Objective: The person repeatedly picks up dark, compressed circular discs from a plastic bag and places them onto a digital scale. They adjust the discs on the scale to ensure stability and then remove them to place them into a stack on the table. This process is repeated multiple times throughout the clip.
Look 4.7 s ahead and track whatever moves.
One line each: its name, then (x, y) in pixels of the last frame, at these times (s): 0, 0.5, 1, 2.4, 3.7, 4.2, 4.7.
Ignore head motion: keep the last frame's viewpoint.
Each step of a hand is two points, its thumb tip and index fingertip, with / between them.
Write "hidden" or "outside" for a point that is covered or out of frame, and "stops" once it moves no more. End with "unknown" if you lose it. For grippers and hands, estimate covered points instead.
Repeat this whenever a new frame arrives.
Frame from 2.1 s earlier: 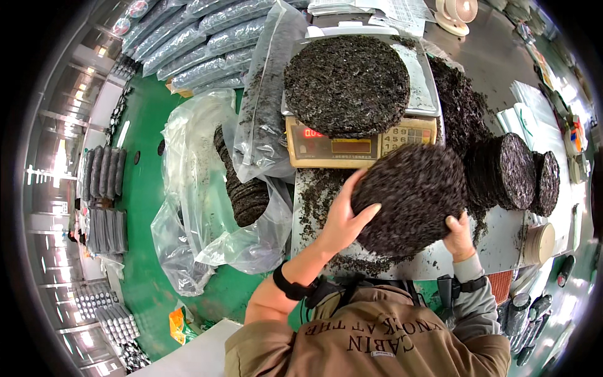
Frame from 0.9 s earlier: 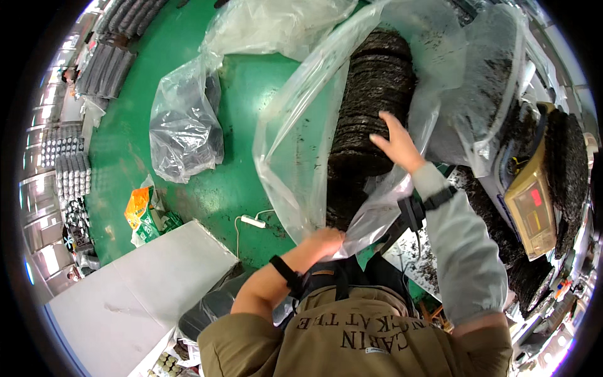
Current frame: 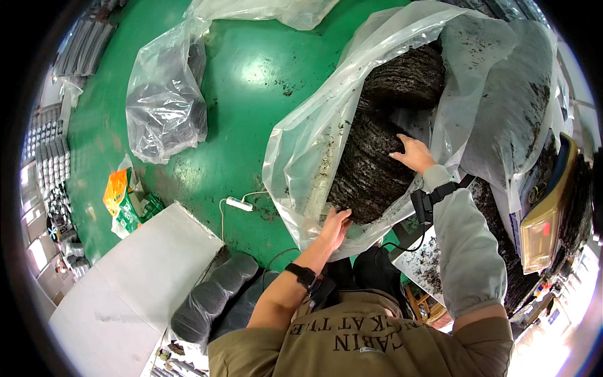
thick stack of dark seaweed discs: (371, 172) (415, 218) (494, 266) (501, 285) (513, 313) stops
dark seaweed disc: hidden hidden hidden (506, 279) (522, 291) (568, 252) (568, 252)
left hand: (349, 209)/(345, 203) (399, 317)/(420, 276) (480, 316)/(504, 304) (475, 306)/(501, 305) (527, 288)/(535, 271) (466, 304)/(492, 296) (472, 303)/(496, 299)
right hand: (392, 154)/(400, 134) (457, 205)/(447, 191) (489, 261)/(482, 253) (507, 298)/(505, 286) (528, 307)/(537, 293) (525, 289)/(529, 276) (512, 295)/(519, 283)

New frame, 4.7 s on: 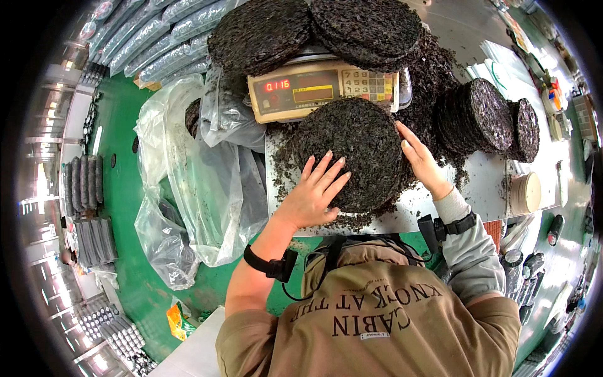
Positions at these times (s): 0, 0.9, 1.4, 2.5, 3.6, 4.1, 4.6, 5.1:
dark seaweed disc: (351, 153) (347, 158) (339, 142) (347, 150) (358, 153) (359, 157) (358, 156) (350, 161)
left hand: (333, 207)/(348, 176) (347, 214)/(355, 174) (325, 195)/(332, 161) (352, 200)/(359, 176) (342, 158)/(339, 150) (337, 159)/(338, 153) (331, 147)/(331, 143) unknown
right hand: (403, 143)/(398, 125) (391, 146)/(388, 131) (407, 141)/(382, 141) (391, 156)/(385, 137) (397, 154)/(399, 131) (395, 153)/(399, 135) (397, 152)/(400, 135) (389, 153)/(390, 135)

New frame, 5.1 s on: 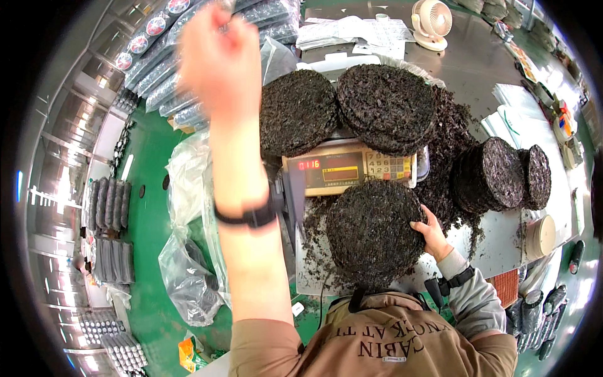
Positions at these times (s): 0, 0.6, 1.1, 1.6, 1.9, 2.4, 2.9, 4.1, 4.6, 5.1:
dark seaweed disc: (386, 104) (386, 104) (386, 104) (402, 118) (434, 124) (442, 133) (442, 133) (434, 140) (380, 120) hidden
dark seaweed disc: (376, 229) (416, 197) (430, 104) (448, 112) (485, 120) (496, 127) (483, 134) (475, 147) (428, 111) (401, 107)
left hand: (243, 24)/(223, 24) (279, 163)/(288, 149) (305, 156)/(310, 122) (305, 153)/(311, 125) (297, 154)/(296, 124) (330, 152)/(323, 120) (396, 99)/(394, 101) (342, 236)/(352, 227) (342, 240)/(354, 228) (342, 234)/(344, 216)
right hand: (410, 224)/(413, 205) (463, 200)/(455, 175) (476, 117)/(469, 111) (471, 132)/(464, 126) (492, 151)/(484, 146) (488, 158)/(478, 156) (488, 155)/(476, 153) (494, 162)/(486, 151) (468, 116)/(464, 113) (488, 92)/(476, 89)

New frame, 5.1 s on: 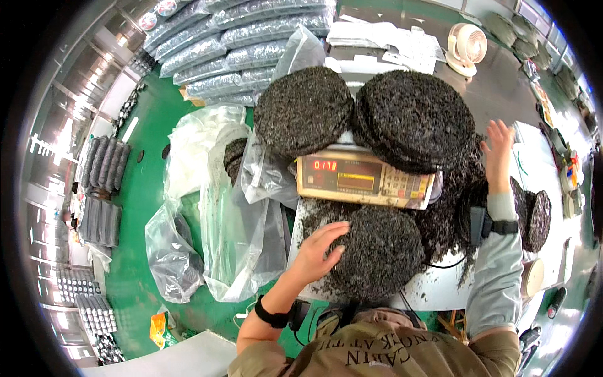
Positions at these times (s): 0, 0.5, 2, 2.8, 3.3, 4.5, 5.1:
left hand: (340, 247)/(346, 230) (365, 279)/(380, 254) (361, 295)/(374, 261) (340, 267)/(339, 266) (335, 240)/(333, 241) (304, 244)/(314, 235) (315, 257)/(322, 251)
right hand: (511, 128)/(498, 121) (415, 257)/(426, 237) (410, 258)/(421, 244) (412, 257)/(424, 241) (410, 260)/(422, 242) (407, 269)/(418, 252) (408, 268)/(416, 247)

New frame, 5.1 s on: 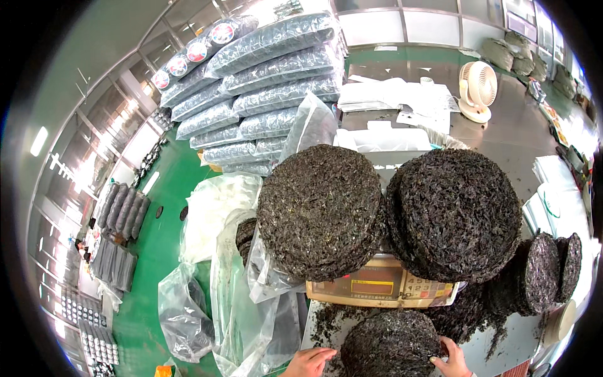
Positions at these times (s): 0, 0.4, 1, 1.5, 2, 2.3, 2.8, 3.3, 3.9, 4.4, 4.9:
small stack of dark seaweed discs: (321, 211) (321, 211) (320, 206) (228, 262) (234, 281) (246, 278) (324, 205) (325, 261) stops
dark seaweed disc: (391, 343) (391, 343) (391, 343) (391, 343) (391, 343) (391, 343) (391, 343) (398, 340) (402, 337) (364, 301) (320, 222)
left hand: (327, 357)/(335, 352) (326, 353)/(333, 348) (272, 222)/(274, 212) (190, 293)/(204, 278) (199, 310)/(211, 295) (211, 306)/(225, 291) (277, 219)/(279, 212) (345, 350)/(341, 323) (359, 341)/(355, 327) (309, 311)/(282, 282) outside/(387, 359)
right hand: (431, 360)/(440, 337) (428, 359)/(437, 339) (424, 359)/(434, 339) (429, 358)/(437, 339) (437, 356)/(442, 335) (435, 355)/(439, 335) (430, 354)/(438, 342) (445, 348)/(450, 329) (442, 348)/(453, 320) (460, 337)/(462, 311) (429, 349)/(439, 332)

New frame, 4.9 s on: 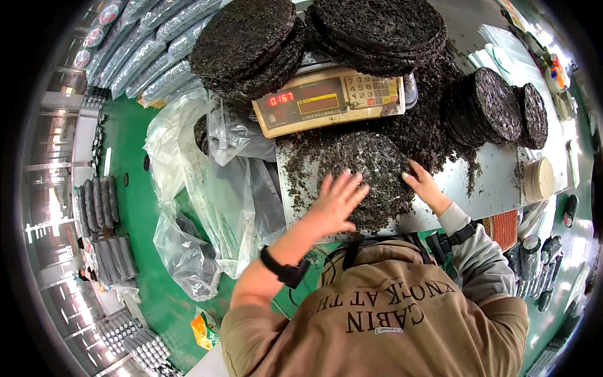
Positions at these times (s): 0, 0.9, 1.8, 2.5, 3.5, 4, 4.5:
dark seaweed disc: (366, 176) (371, 160) (380, 174) (383, 168) (427, 156) (394, 26) (392, 25)
left hand: (352, 215)/(361, 179) (338, 195)/(355, 165) (309, 179)/(311, 174) (372, 202)/(371, 199) unknown
right hand: (403, 174)/(409, 158) (420, 155)/(408, 146) (427, 158)/(420, 146) (428, 158)/(432, 142) (477, 138)/(471, 110) (477, 36)/(477, 23) (411, 155)/(409, 150)

